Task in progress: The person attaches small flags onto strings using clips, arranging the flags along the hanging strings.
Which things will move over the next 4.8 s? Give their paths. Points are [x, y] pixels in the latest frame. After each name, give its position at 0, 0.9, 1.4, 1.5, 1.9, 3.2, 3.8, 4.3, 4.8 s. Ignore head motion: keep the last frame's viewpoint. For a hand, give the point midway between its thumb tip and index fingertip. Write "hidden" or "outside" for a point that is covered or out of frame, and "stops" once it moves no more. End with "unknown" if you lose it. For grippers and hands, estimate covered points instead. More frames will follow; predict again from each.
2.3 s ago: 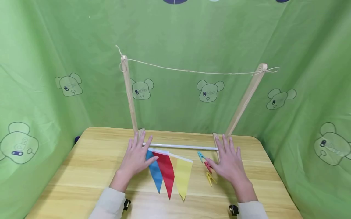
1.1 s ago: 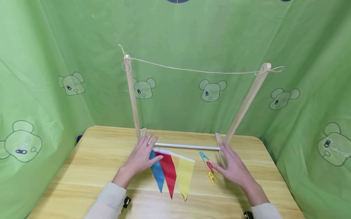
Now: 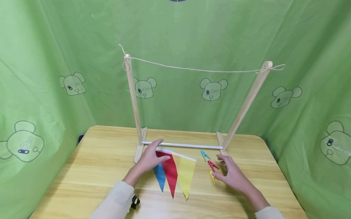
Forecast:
left hand: [175, 147] [181, 150] [182, 151] [183, 151] [183, 152] [183, 154] [183, 155] stops
right hand: [222, 163] [222, 175] [221, 176] [221, 177] [221, 179] stops

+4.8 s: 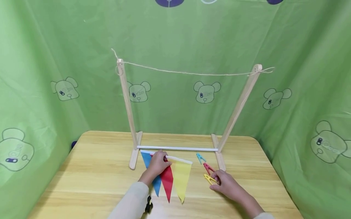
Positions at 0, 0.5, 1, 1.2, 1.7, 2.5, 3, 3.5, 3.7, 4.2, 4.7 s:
yellow triangular flag: [181, 173] [180, 174] [180, 173] [180, 173] [179, 171] [178, 172] [177, 171] [176, 166] [176, 165] [176, 160] [178, 155]
yellow clothespin: [210, 179] [209, 179] [210, 179] [210, 179] [209, 178] [210, 173] [210, 168] [209, 162] [210, 159] [210, 153] [212, 149]
left hand: [179, 161] [178, 160] [179, 159] [179, 159] [177, 159] [178, 159] [179, 156] [177, 154] [177, 153] [177, 149] [179, 146]
right hand: [219, 181] [219, 182] [219, 181] [219, 181] [219, 179] [219, 174] [219, 170] [219, 162] [219, 159] [221, 154] [223, 149]

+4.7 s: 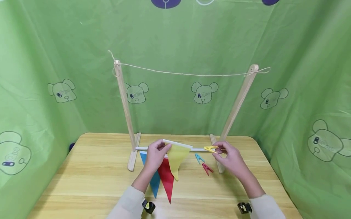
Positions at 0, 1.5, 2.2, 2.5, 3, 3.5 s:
yellow triangular flag: [176, 156] [182, 142] [184, 135] [186, 132] [192, 128] [195, 124]
yellow clothespin: [211, 149] [215, 137] [217, 131] [219, 126] [224, 115] [227, 106]
left hand: [177, 147] [184, 132] [187, 124] [189, 120] [195, 116] [197, 111]
right hand: [221, 149] [225, 138] [229, 131] [231, 127] [236, 116] [238, 108]

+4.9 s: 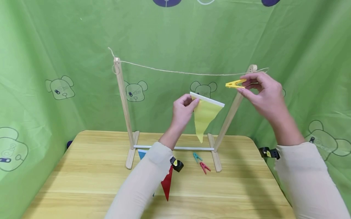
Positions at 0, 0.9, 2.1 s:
yellow triangular flag: [205, 113] [214, 105] [221, 96]
yellow clothespin: [235, 84] [240, 73] [241, 69]
left hand: [206, 99] [214, 91] [219, 81]
right hand: [247, 85] [254, 73] [253, 68]

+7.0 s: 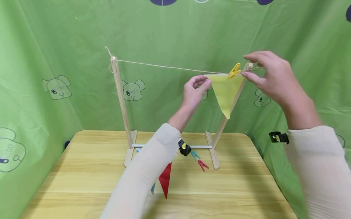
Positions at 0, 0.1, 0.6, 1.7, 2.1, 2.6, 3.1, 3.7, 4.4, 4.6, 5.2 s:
left hand: [217, 79] [216, 80] [210, 83] [192, 104] [183, 115] [179, 127] [174, 134] [169, 142] [163, 148] [161, 149] [160, 151]
right hand: [251, 66] [253, 67] [258, 75] [248, 106] [240, 115] [233, 125] [226, 133] [219, 142] [213, 153] [211, 156] [210, 163]

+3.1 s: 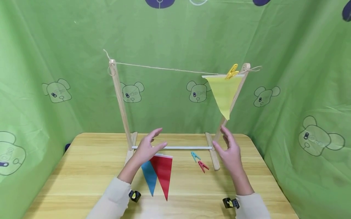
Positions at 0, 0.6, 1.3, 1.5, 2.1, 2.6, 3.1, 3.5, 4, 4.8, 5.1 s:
left hand: [173, 135] [169, 143] [162, 150] [161, 150] [160, 152] stops
right hand: [225, 133] [219, 143] [213, 154] [211, 157] [210, 164] [210, 166] stops

